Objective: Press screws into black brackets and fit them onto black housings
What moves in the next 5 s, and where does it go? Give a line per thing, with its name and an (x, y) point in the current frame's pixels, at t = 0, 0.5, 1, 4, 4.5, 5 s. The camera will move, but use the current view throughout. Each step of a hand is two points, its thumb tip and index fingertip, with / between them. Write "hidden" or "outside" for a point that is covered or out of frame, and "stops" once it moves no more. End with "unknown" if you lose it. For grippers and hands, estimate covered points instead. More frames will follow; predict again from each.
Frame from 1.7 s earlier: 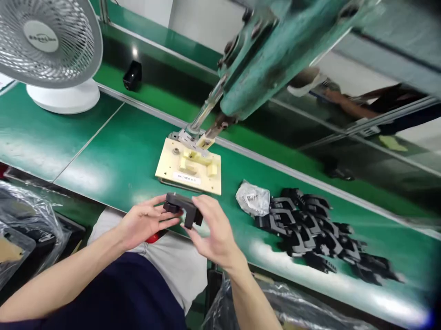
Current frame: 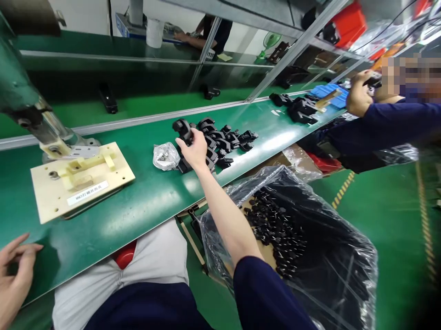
black rectangular housing: (108, 98) (108, 98) (107, 90) outside stops
right hand: (176, 139)/(186, 129) (185, 119)/(185, 118) (108, 103)/(116, 95) unknown

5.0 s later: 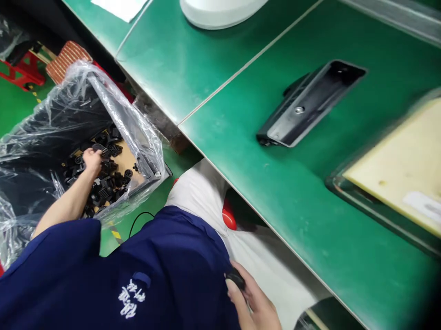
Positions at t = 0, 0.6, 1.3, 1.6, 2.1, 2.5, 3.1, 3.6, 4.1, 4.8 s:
black curved bracket: (99, 150) (265, 280) outside hidden outside stops
black knob with screw: (235, 278) outside outside hidden outside stops
left hand: (106, 143)/(102, 143) (271, 282)/(281, 252) outside outside (352, 257)/outside (432, 222)/outside (414, 210)/outside (388, 275)/outside outside unknown
right hand: (225, 273)/(223, 252) outside/(300, 319) outside/(339, 314) unknown

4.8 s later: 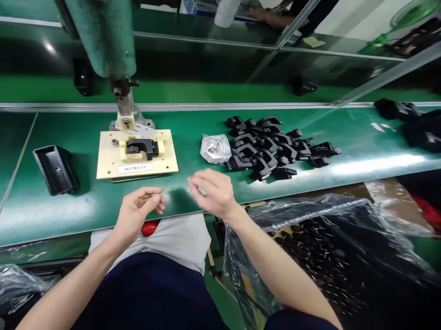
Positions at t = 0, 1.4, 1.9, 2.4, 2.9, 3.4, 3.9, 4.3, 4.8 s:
small metal fastener: hidden hidden hidden hidden (207, 159) (142, 210) (142, 210) (140, 213) (129, 134)
left hand: (162, 195)/(162, 192) (136, 243)/(137, 234) (142, 242)/(144, 233) (142, 241)/(143, 235) (144, 197)/(141, 201) (142, 205)/(140, 208) (141, 205)/(142, 206) (140, 210)/(138, 216) (120, 130)/(121, 124)
right hand: (191, 179)/(187, 182) (159, 125)/(159, 125) (163, 124)/(160, 124) (184, 112)/(181, 112) (202, 162)/(200, 164) (144, 207)/(145, 214) (144, 207)/(146, 212) (142, 210)/(142, 218) (129, 134)/(127, 136)

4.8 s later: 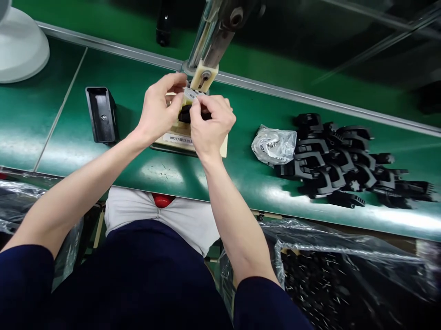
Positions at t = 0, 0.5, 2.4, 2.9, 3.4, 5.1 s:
black curved bracket: (187, 114) (187, 114) (187, 114) (187, 114) (187, 114) (332, 107)
left hand: (188, 90)/(189, 82) (201, 86)/(202, 75) (189, 98)/(193, 97) (153, 128)/(154, 106) (134, 174)/(138, 163) (158, 179)/(159, 171)

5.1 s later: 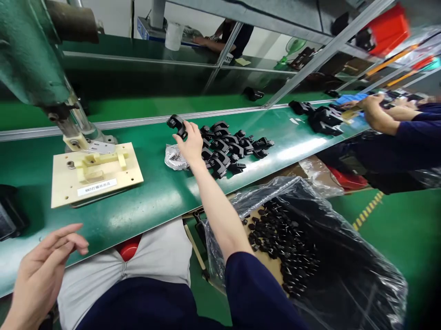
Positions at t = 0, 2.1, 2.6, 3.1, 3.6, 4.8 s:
black curved bracket: hidden hidden hidden hidden (68, 295) (116, 167)
black knob with screw: hidden hidden hidden (89, 274) (86, 301) (116, 173)
left hand: (67, 239)/(72, 228) outside unknown

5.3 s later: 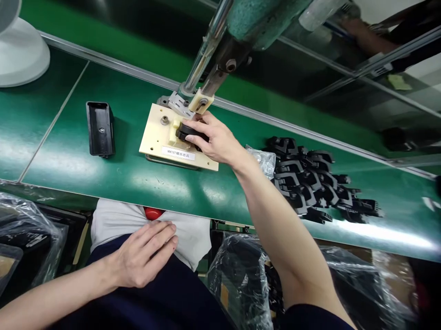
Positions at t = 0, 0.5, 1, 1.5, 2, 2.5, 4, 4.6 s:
black knob with screw: (219, 154) (214, 148) (209, 142) (209, 142) (209, 142) (209, 142) (209, 142) hidden
small metal fastener: hidden hidden hidden hidden (279, 176) (211, 202) (192, 184) (192, 113)
left hand: (161, 248)/(176, 244) (187, 137)/(190, 118) (192, 138)/(194, 131) (165, 157)/(172, 146) (174, 172)/(186, 161) (202, 203)/(217, 208) (193, 182)/(188, 172) (195, 107)/(191, 91)
right hand: (185, 136)/(179, 123) (208, 137)/(211, 121) (255, 149)/(247, 149) (266, 163)/(262, 162) (287, 171)/(283, 171) (207, 203)/(207, 205) (193, 186)/(190, 191) (194, 113)/(188, 118)

